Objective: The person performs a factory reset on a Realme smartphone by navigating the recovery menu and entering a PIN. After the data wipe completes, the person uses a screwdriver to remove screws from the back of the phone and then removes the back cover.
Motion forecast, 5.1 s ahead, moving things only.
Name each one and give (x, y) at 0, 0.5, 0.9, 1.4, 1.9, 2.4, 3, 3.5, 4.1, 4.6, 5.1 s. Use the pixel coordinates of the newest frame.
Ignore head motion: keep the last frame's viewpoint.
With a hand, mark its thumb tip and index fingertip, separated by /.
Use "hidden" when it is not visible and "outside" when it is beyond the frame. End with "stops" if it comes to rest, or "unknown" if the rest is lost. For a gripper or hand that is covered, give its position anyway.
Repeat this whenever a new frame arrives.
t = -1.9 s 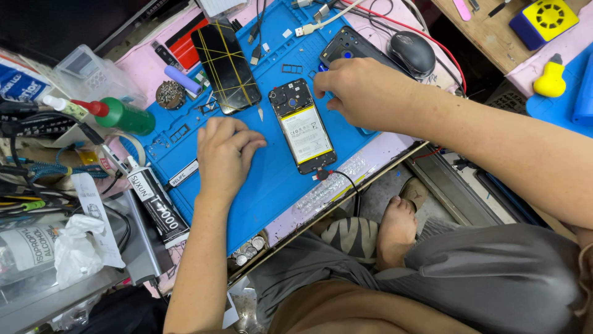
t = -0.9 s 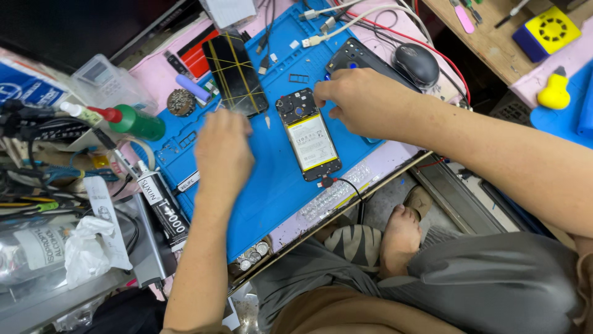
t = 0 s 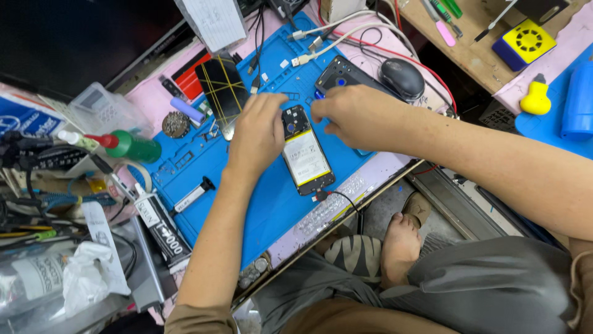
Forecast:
black phone back housing: (349, 78) (349, 78) (349, 78) (366, 94) (367, 99) (340, 104) (268, 82) (254, 86) (260, 80) (261, 85) (254, 75)
red-capped precision screwdriver: hidden hidden (212, 78) (248, 164) (247, 170) hidden hidden hidden hidden hidden hidden
left hand: (279, 112)/(284, 99) (280, 122)/(278, 114) (225, 100)/(218, 96) (234, 176)/(232, 167) (259, 184)/(241, 179) (302, 147)/(278, 88) (288, 163)/(273, 92) (288, 163)/(277, 95) (286, 159)/(272, 92) (281, 159)/(270, 92) (280, 154)/(269, 91)
right hand: (329, 137)/(320, 124) (292, 119)/(277, 87) (366, 96)/(355, 89) (377, 96)/(391, 87) (382, 90)/(382, 87) (356, 106)/(354, 102) (325, 116)/(317, 105) (320, 136)/(308, 131) (320, 133)/(320, 125) (319, 140)/(313, 131) (318, 121)/(319, 108)

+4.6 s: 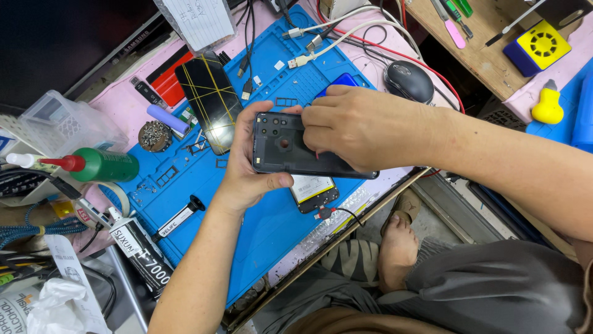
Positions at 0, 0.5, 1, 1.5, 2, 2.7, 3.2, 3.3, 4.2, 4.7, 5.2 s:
right hand: (331, 159)/(324, 149) (331, 139)/(333, 125) (337, 134)/(332, 123) (317, 137)/(336, 123) (325, 137)/(336, 127) (341, 110)/(332, 105) (350, 129)/(323, 129) (349, 127)/(325, 128) (320, 116)/(317, 101) (334, 125)/(334, 117) (326, 107)/(343, 97)

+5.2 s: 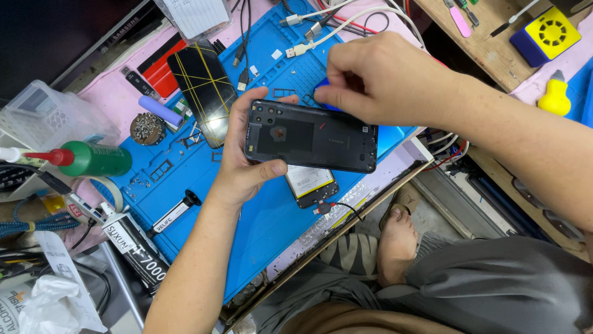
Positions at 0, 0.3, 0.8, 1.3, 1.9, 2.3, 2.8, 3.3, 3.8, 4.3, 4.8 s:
left hand: (284, 171)/(264, 89) (286, 174)/(266, 91) (284, 171)/(265, 90) (283, 168)/(262, 87) (280, 165)/(266, 90) (288, 170)/(268, 92) (291, 174)/(267, 94) (292, 175)/(271, 95) (280, 163)/(267, 93) (284, 164)/(267, 93) (273, 152)/(263, 93)
right hand: (325, 99)/(344, 88) (327, 117)/(333, 102) (337, 75)/(329, 77) (336, 130)/(328, 121) (323, 114)/(324, 106) (317, 117)/(319, 109) (313, 114)/(314, 108) (319, 117)/(323, 109) (318, 107)/(317, 110) (311, 114)/(315, 111) (320, 94)/(320, 92)

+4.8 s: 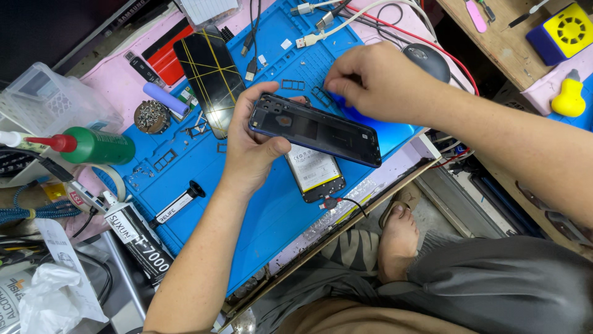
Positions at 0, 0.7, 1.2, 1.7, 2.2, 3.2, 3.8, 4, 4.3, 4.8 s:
black phone back housing: (314, 130) (312, 130) (314, 128) (317, 134) (314, 131) (309, 142) (323, 159) (324, 164) stops
left hand: (284, 146)/(274, 86) (279, 145)/(270, 84) (283, 145)/(271, 82) (285, 156)/(277, 80) (289, 159)/(274, 81) (289, 136)/(285, 101) (305, 139)/(301, 115) (322, 145)/(314, 124) (296, 129)/(291, 126) (288, 125)/(288, 119)
right hand: (332, 89)/(332, 87) (341, 105)/(334, 98) (342, 293)/(366, 266) (339, 121)/(329, 104) (329, 114)/(319, 104) (370, 77)/(368, 76) (349, 108)/(344, 115) (324, 120)/(321, 127) (345, 138)/(329, 127) outside/(585, 247)

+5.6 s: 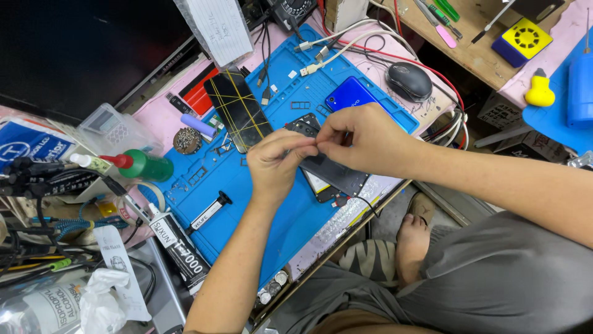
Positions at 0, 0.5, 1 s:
left hand: (313, 146)/(310, 137) (310, 145)/(309, 138) (302, 138)/(302, 134)
right hand: (324, 149)/(322, 145) (323, 147)/(323, 142) (385, 122)/(387, 120)

